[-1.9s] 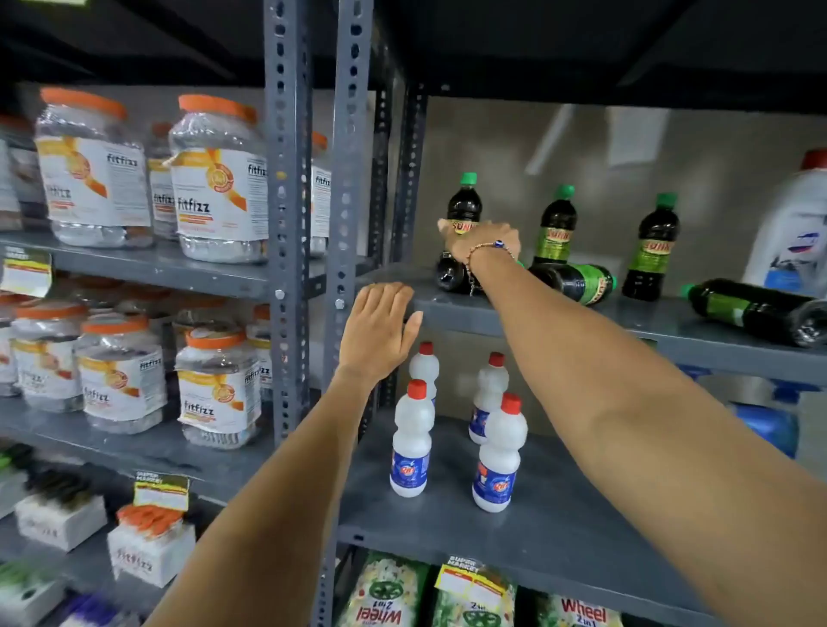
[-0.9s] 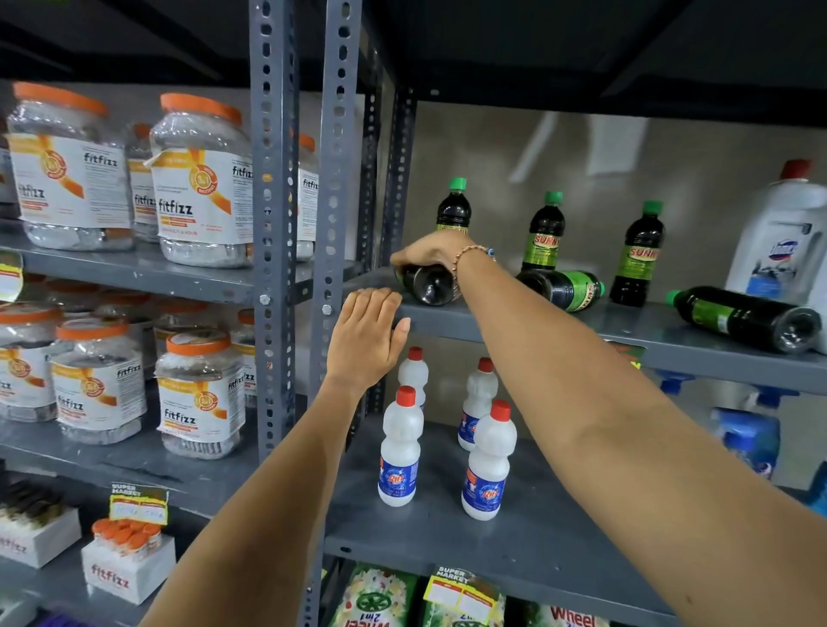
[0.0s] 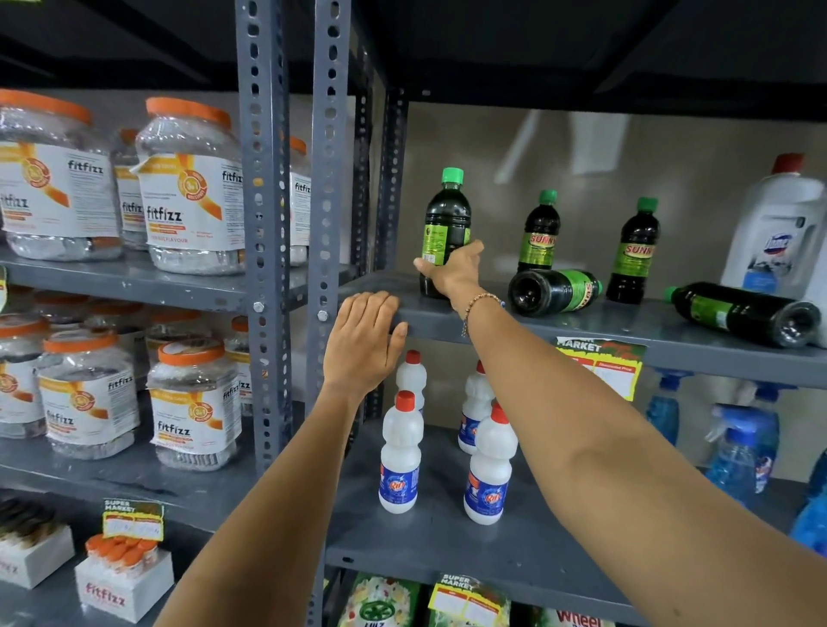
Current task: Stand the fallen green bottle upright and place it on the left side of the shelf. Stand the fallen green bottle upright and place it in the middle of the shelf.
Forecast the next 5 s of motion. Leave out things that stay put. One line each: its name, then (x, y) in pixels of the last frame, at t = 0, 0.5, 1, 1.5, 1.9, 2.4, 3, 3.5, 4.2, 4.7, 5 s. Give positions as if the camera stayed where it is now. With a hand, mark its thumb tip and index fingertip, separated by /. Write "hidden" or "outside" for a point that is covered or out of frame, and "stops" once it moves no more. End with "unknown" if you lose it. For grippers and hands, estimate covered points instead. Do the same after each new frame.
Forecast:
dark Sunny bottle with green cap: (554, 292) (554, 292) (554, 292) (554, 292) (554, 292) (554, 292) (554, 292) (554, 292) (566, 286) (607, 296) (603, 300)
left hand: (397, 318)/(385, 306) (399, 315)/(386, 302) (397, 314)/(384, 302) (399, 316)/(388, 303) (399, 314)/(388, 301) (404, 255)/(399, 260) (437, 275)/(425, 256) (433, 282)/(417, 257) (485, 288)/(481, 269) (517, 327)/(496, 311) (515, 330)/(494, 313)
right hand: (417, 262)/(460, 249) (423, 264)/(462, 254) (413, 266)/(457, 256) (418, 272)/(462, 260) (421, 276)/(465, 260) (452, 277)/(471, 262) (449, 273)/(459, 270) (444, 279)/(455, 275) (499, 265)/(546, 259) (570, 268)/(591, 277) (564, 289)/(577, 279)

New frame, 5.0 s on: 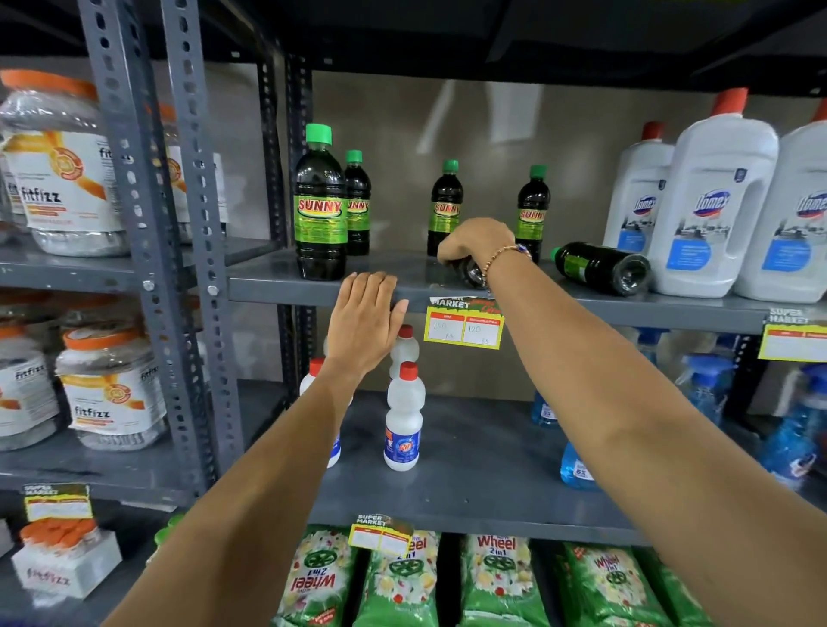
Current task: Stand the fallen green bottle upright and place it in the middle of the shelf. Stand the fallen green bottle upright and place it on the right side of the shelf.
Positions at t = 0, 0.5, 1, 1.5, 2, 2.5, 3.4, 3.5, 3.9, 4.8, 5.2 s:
dark Sunny bottle with green cap: (481, 268) (461, 250) (458, 215) (455, 213) (460, 219) (456, 222) (451, 220) (452, 222) (448, 219) (457, 216) (446, 221)
left hand: (399, 299)/(384, 285) (398, 300)/(383, 288) (399, 300)/(386, 283) (397, 296)/(385, 279) (399, 303)/(386, 286) (401, 304)/(386, 288) (407, 277)/(398, 277) (425, 251)/(418, 242) (449, 262)/(436, 245) (454, 265)/(436, 237) (454, 248)/(451, 228)
right hand: (445, 259)/(462, 250) (440, 234)/(466, 240) (432, 234)/(474, 220) (432, 241)/(472, 226) (431, 256)/(473, 237) (431, 255)/(474, 241) (440, 258)/(455, 242) (451, 256)/(462, 239) (452, 253)/(455, 238) (461, 253)/(464, 236) (513, 239)/(521, 229)

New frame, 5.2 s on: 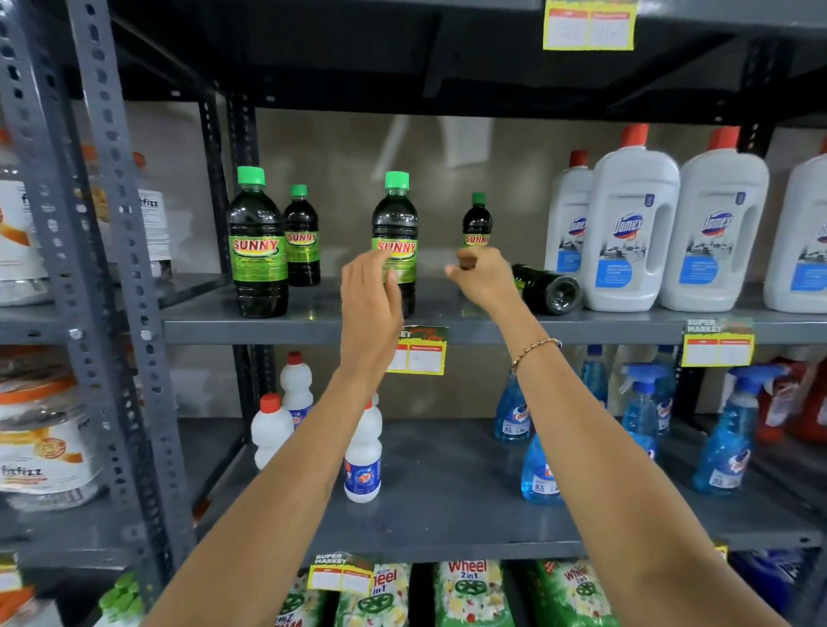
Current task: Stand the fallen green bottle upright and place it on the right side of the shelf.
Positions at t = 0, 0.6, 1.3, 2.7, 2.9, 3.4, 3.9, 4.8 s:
dark Sunny bottle with green cap: (541, 288) (549, 284) (510, 250) (507, 243) stops
left hand: (399, 277)/(396, 258) (476, 326)/(458, 313) (478, 329)/(459, 320) (475, 326)/(458, 313) (476, 328)/(459, 315) (476, 328)/(460, 316) (477, 326)/(460, 314) (499, 281)/(479, 274)
right hand: (460, 263)/(467, 252) (532, 286)/(548, 261) (490, 254)/(523, 250) (483, 275)/(518, 255) (483, 284)/(512, 264) (485, 286)/(511, 265) (480, 288)/(510, 268) (513, 287)/(517, 272)

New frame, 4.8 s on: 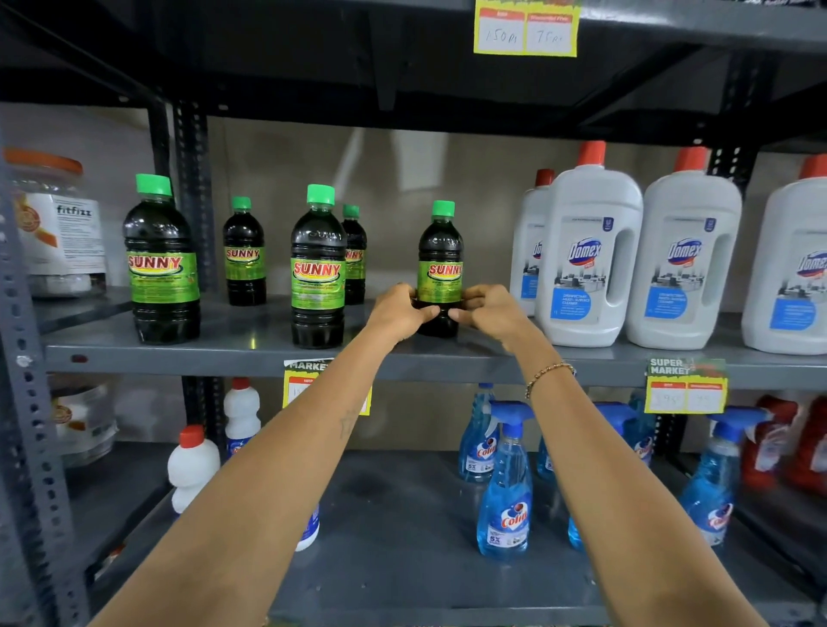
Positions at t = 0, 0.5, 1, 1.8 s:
dark Sunny bottle with green cap: (439, 271) (440, 273) (446, 277) (463, 274)
left hand: (436, 309)/(419, 300) (435, 312)/(422, 302) (439, 319)/(426, 306) (313, 283)/(282, 266)
right hand: (451, 317)/(460, 300) (449, 319)/(461, 302) (455, 328)/(469, 308) (376, 298)/(382, 288)

